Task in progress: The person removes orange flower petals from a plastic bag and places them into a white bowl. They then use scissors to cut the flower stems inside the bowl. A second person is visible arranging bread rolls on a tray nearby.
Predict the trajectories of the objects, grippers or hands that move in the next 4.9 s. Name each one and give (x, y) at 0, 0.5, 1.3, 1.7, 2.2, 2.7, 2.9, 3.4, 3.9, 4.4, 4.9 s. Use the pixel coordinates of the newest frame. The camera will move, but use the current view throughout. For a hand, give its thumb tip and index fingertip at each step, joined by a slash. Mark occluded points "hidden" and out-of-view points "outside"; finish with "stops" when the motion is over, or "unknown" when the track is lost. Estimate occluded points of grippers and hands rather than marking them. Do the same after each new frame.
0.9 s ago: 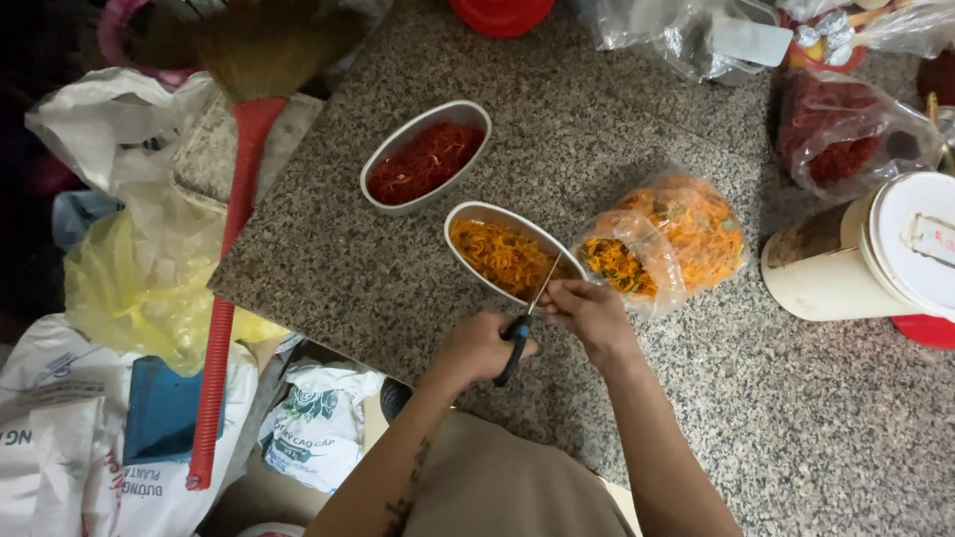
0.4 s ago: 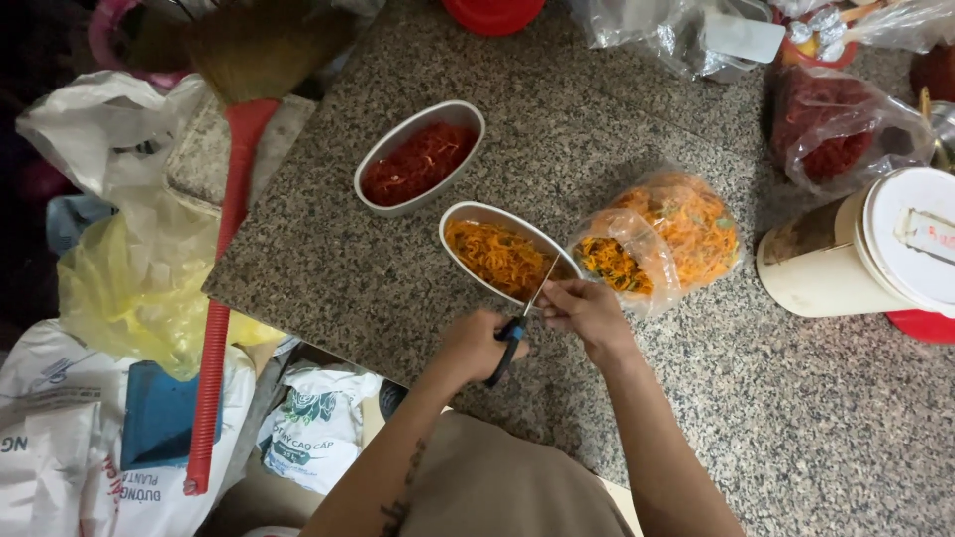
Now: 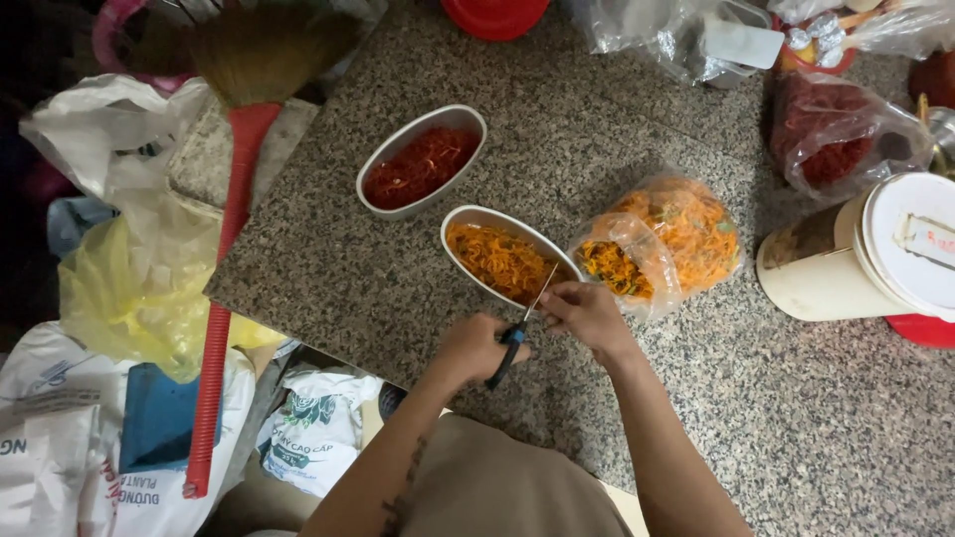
left hand: (519, 344)/(510, 337) (527, 343)/(515, 352) (531, 344)/(524, 337) (523, 345)/(506, 346) (521, 347)/(505, 335) (523, 347)/(504, 344) (528, 343)/(506, 348) (524, 343)/(511, 357) (527, 344)/(518, 340) (526, 348)/(514, 340) (526, 344)/(508, 344)

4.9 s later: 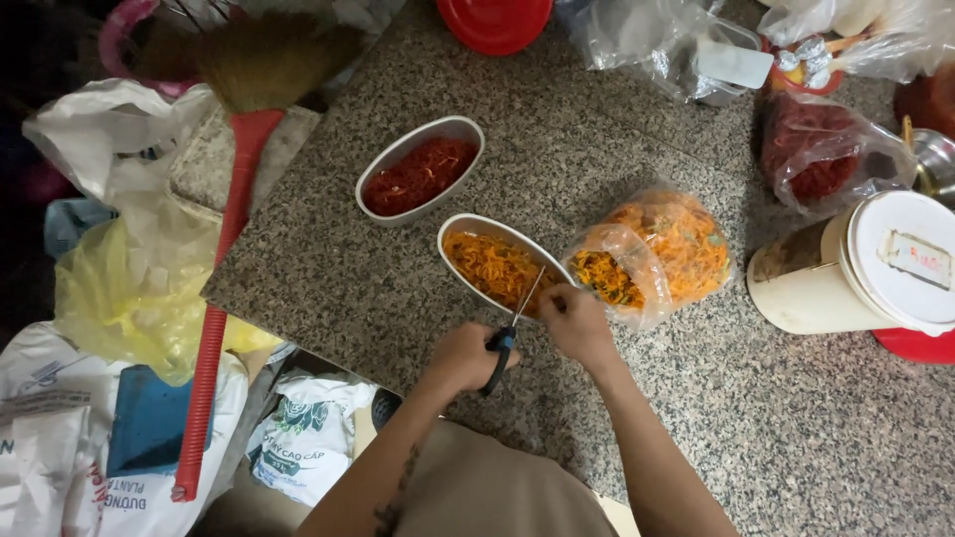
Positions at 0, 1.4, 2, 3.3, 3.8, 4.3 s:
scissors with black and blue handles: (510, 330) (501, 327) (370, 340) (450, 333) stops
left hand: (518, 351)/(500, 352) (520, 349)/(501, 362) (356, 368)/(342, 316) (695, 501)/(714, 458) (775, 463)/(767, 431) (765, 413)/(761, 390)
right hand: (540, 301)/(534, 301) (553, 294)/(552, 300) (549, 289)/(549, 294) (752, 482)/(702, 462) unknown

